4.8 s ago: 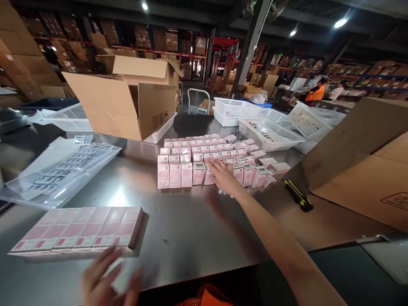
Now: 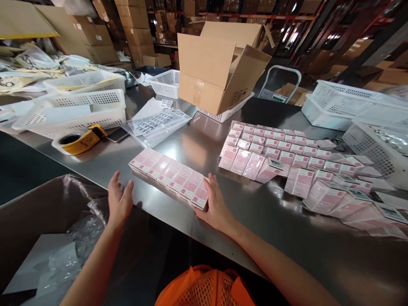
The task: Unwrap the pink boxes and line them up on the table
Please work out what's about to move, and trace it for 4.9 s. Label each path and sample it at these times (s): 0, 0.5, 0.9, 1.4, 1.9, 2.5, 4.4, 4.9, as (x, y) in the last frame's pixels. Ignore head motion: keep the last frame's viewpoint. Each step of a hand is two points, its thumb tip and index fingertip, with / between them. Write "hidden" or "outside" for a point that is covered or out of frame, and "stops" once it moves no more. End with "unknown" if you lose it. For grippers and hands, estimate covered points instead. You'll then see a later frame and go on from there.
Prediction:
pink box: (201, 193) (190, 187) (197, 187) stops
pink box: (269, 170) (269, 170) (267, 170) (273, 183) (254, 187) (264, 185) (209, 192) (210, 194)
right hand: (197, 208)/(204, 180) (184, 208)/(193, 176) (272, 177)/(271, 154) (277, 191)/(278, 186) (287, 206)/(314, 184) (291, 199)/(283, 198) (199, 212)/(213, 175) (265, 176)/(261, 169)

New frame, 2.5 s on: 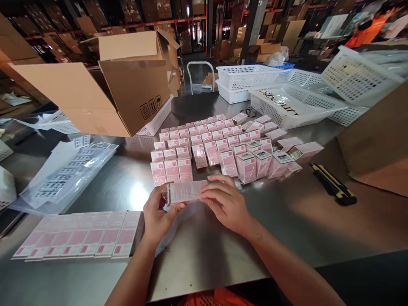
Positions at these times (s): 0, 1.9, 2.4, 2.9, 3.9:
pink box: (187, 191) (146, 228) (144, 232) stops
pink box: (186, 170) (186, 170) (188, 174) (204, 186) (193, 200)
right hand: (204, 197)/(198, 201) (142, 261)/(145, 206) (195, 176)/(189, 171) (206, 188)/(210, 186) (213, 205)/(205, 201)

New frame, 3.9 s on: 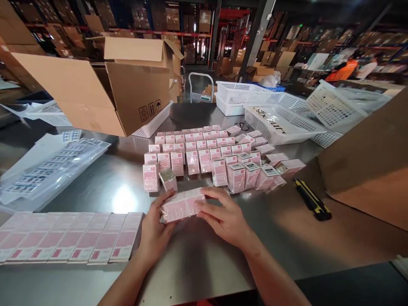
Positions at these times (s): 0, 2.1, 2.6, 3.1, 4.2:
pink box: (183, 205) (165, 236) (146, 233) (145, 232) (145, 237)
right hand: (201, 211)/(195, 206) (179, 234)/(167, 217) (138, 258)/(144, 216) (133, 254)/(138, 221) (169, 187)/(155, 167)

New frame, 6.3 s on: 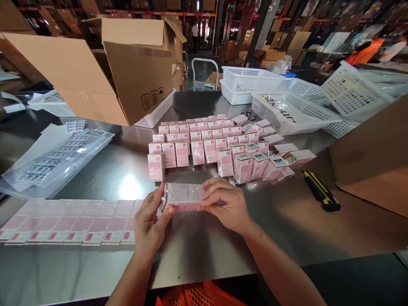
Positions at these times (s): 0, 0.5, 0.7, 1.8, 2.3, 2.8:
pink box: (185, 196) (170, 199) (169, 197) (175, 215) (164, 225) (166, 232)
clear plastic wrapper: (185, 196) (187, 209) (188, 207) hidden hidden hidden
left hand: (171, 204)/(163, 185) (151, 190)/(153, 189) (148, 189)/(152, 190) unknown
right hand: (198, 206)/(203, 207) (203, 217)/(200, 228) (202, 215)/(213, 219) (180, 241)/(171, 201) (160, 248)/(155, 205) (152, 168)/(145, 158)

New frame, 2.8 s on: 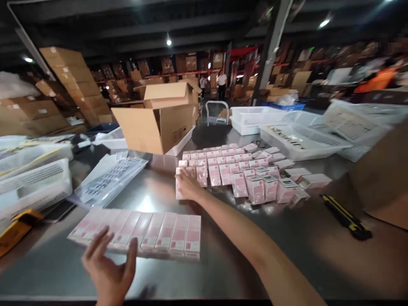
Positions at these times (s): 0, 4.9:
pink box: (180, 186) (221, 224)
right hand: (180, 186)/(174, 177) (217, 222)/(209, 205)

